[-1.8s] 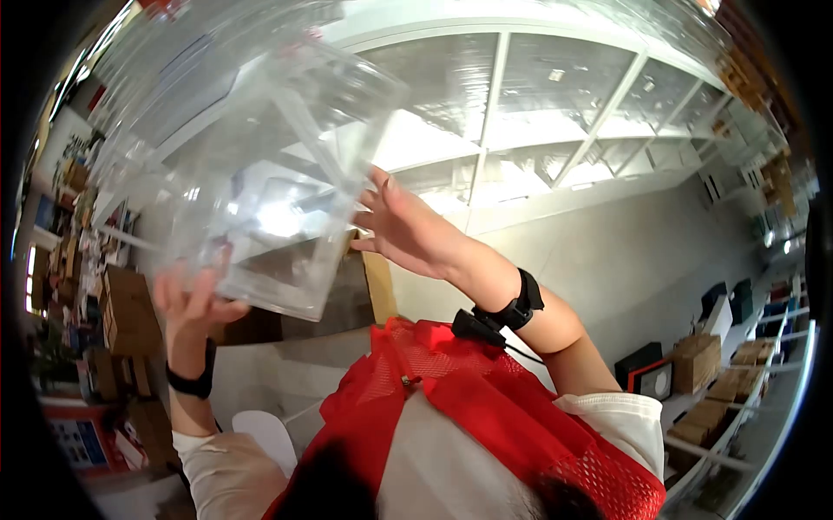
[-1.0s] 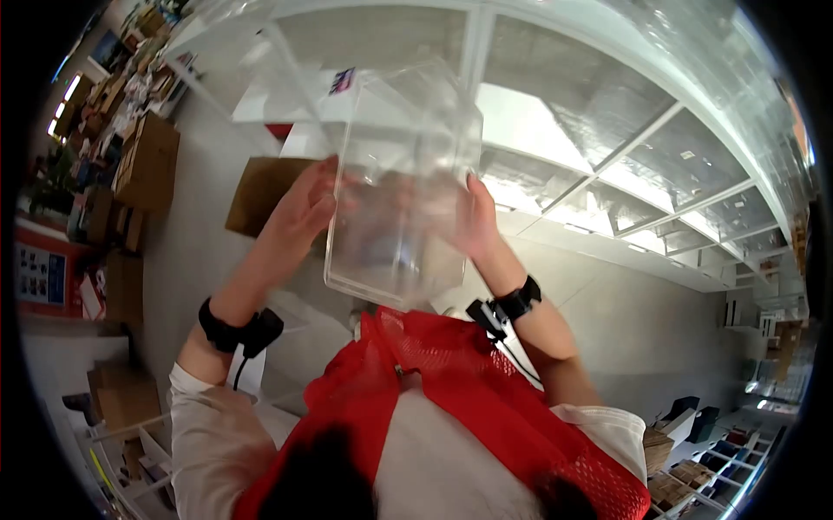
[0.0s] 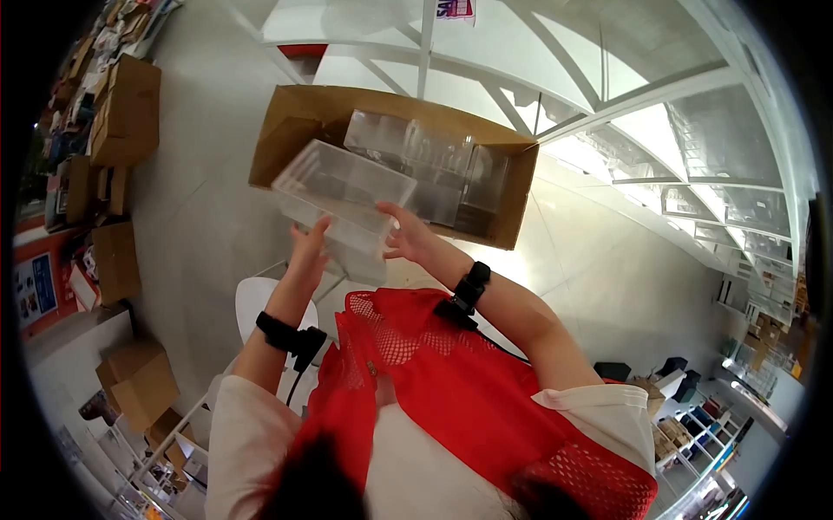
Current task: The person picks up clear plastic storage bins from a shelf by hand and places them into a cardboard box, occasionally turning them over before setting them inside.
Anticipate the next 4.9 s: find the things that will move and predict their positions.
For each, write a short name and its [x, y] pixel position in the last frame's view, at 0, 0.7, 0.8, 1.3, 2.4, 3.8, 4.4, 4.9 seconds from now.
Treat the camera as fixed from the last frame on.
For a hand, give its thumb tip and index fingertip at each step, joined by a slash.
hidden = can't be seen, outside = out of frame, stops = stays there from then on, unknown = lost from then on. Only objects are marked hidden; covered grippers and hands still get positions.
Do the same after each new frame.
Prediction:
clear plastic storage bin: [344, 205] [353, 173] [357, 182] [365, 184] [372, 189] stops
left hand: [323, 219]/[303, 218] [319, 159]/[319, 161] [330, 169]/[325, 168] [345, 185]/[337, 179] [285, 152]/[291, 141] [656, 258]/[660, 251] unknown
right hand: [379, 205]/[380, 213] [373, 182]/[396, 176] [375, 188]/[395, 182] [386, 192]/[392, 182] [499, 303]/[515, 301] [649, 385]/[653, 377] [696, 331]/[696, 325] [730, 307]/[730, 302]

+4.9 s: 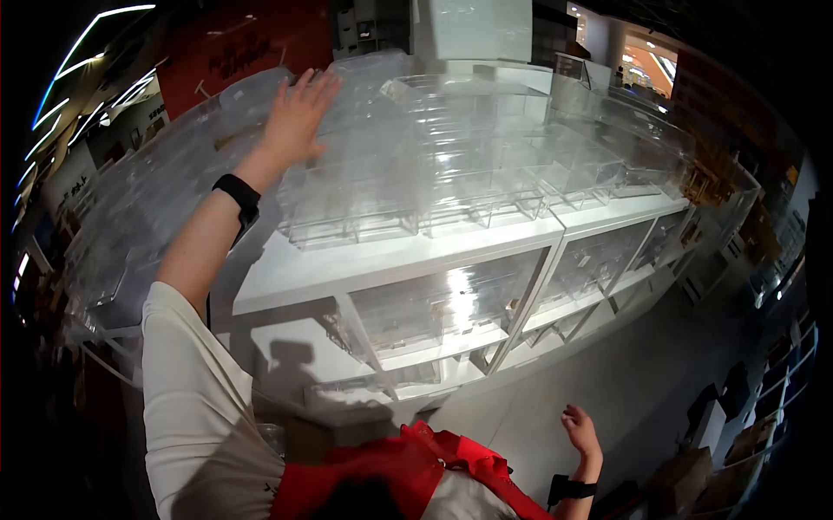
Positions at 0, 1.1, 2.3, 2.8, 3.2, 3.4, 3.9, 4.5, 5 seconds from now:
clear plastic drawer box: [264, 104] [231, 192] outside [178, 506] [185, 465] [203, 454] [215, 453] [216, 452] [224, 459]
left hand: [316, 135]/[337, 77] [148, 288]/[121, 215] outside [153, 516]/[144, 494] [165, 467]/[160, 450] [184, 456]/[184, 443] [200, 457]/[201, 444] [219, 463]/[224, 457] [220, 465]/[221, 458]
right hand: [563, 418]/[570, 407] [478, 338]/[495, 289] outside [179, 503]/[156, 480] [181, 465]/[170, 448] [203, 460]/[194, 444] [219, 463]/[213, 446] [230, 462]/[223, 446] [226, 465]/[218, 447]

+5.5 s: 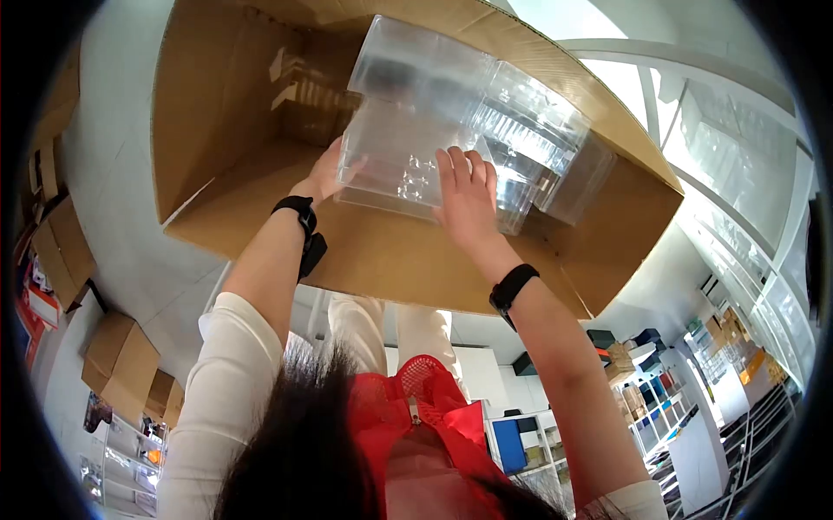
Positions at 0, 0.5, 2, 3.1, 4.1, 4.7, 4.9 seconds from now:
clear plastic drawer box: [401, 159] [399, 179] [413, 165] [527, 204] [504, 212] [505, 216] [507, 225]
left hand: [364, 160]/[360, 135] [345, 139]/[352, 142] [379, 106]/[392, 131] [407, 143]/[409, 164] [471, 216]/[459, 190] [466, 213]/[456, 197] [463, 215]/[451, 203]
right hand: [440, 207]/[443, 153] [440, 228]/[455, 170] [468, 136]/[435, 157] [542, 261]/[576, 214] [528, 237]/[537, 227] [529, 240]/[533, 237] [533, 255]/[530, 244]

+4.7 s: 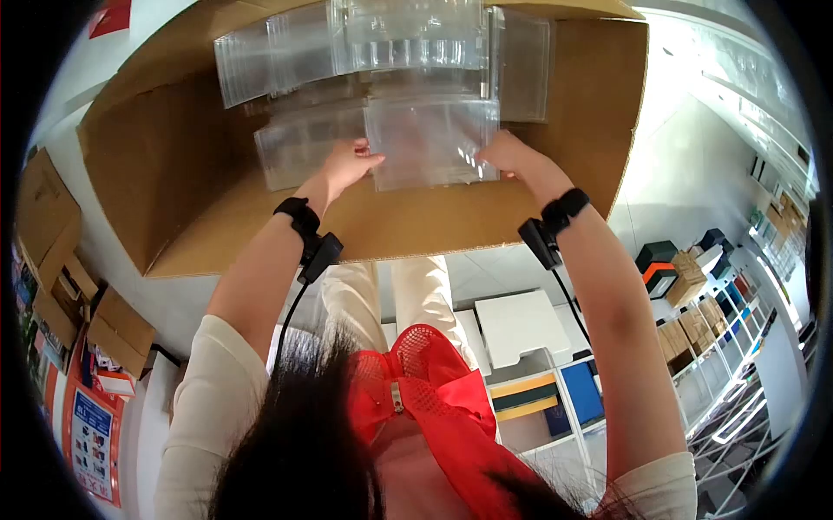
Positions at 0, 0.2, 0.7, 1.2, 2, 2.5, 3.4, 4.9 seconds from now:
clear plastic drawer box: [432, 143] [421, 153] [197, 186] [170, 158] [219, 128] [201, 139] [235, 133] [127, 304]
left hand: [381, 158]/[373, 146] [365, 163]/[358, 156] [178, 195]/[193, 198] [201, 174]/[219, 165] [235, 150]/[242, 148] [206, 151]/[207, 152] [231, 156]/[219, 145] [175, 403]/[173, 384]
right hand: [474, 159]/[484, 153] [471, 175]/[471, 163] [250, 190]/[260, 157] [187, 130]/[183, 105] [243, 119]/[250, 100] [234, 139]/[242, 116] [261, 161]/[277, 140] [659, 318]/[645, 299]

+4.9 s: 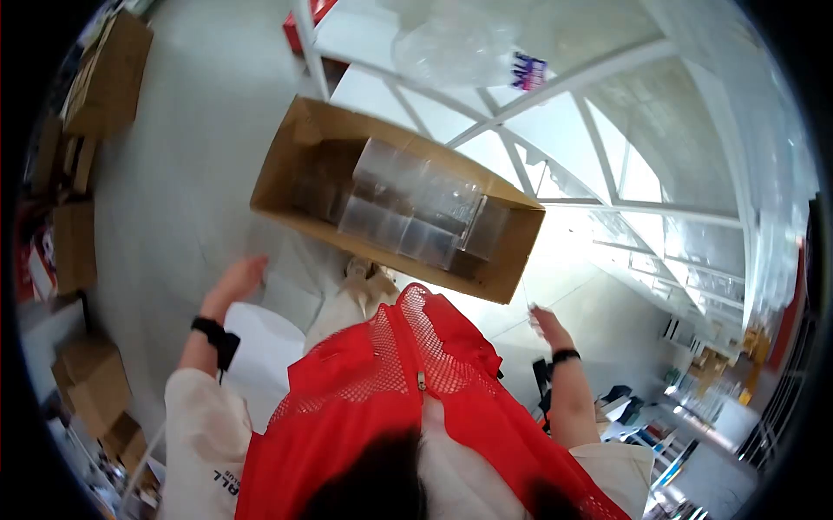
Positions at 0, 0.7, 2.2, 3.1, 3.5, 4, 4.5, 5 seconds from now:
clear divided organizer bin: hidden hidden [778, 266] [777, 318] [721, 354] [591, 407] [446, 222] [325, 159]
left hand: [259, 267]/[265, 260] [425, 212]/[431, 200] [771, 264]/[782, 261] [772, 322]/[784, 329] [718, 391]/[729, 390] [571, 446]/[584, 441] [429, 393]/[428, 377] [285, 226]/[283, 207]
right hand: [531, 309]/[526, 312] [473, 460]/[466, 459] [619, 367]/[615, 366] [695, 318]/[693, 311] [721, 323]/[711, 312] [621, 356]/[604, 368] [485, 245]/[491, 220] [335, 172]/[355, 164]

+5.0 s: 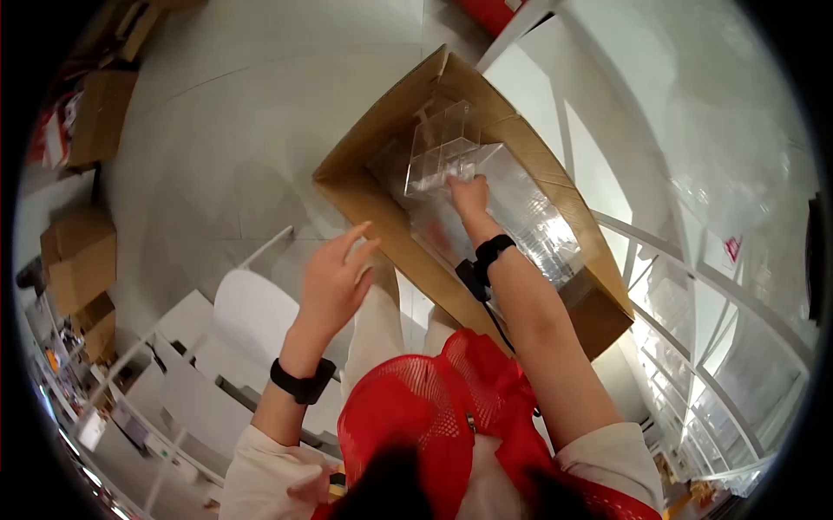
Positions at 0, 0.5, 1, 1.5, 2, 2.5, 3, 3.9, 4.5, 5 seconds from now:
clear divided organizer bin: [442, 149] [429, 131] [427, 145] [428, 147] [432, 118] [445, 120] [444, 112] hidden hidden hidden
left hand: [368, 271]/[375, 243] [337, 160]/[352, 142] [329, 167]/[358, 150] [331, 166]/[357, 149] [330, 166]/[356, 149] [335, 179]/[354, 160] [332, 170]/[357, 153] [418, 356]/[444, 337] [605, 463]/[619, 450] [646, 514]/[652, 513]
right hand: [449, 176]/[477, 175] [430, 161]/[456, 161] [437, 171]/[433, 175] [435, 154]/[442, 173] [424, 126]/[444, 116] [434, 118]/[435, 103] [440, 129]/[445, 113] [576, 438]/[576, 436] [469, 494]/[465, 489] outside

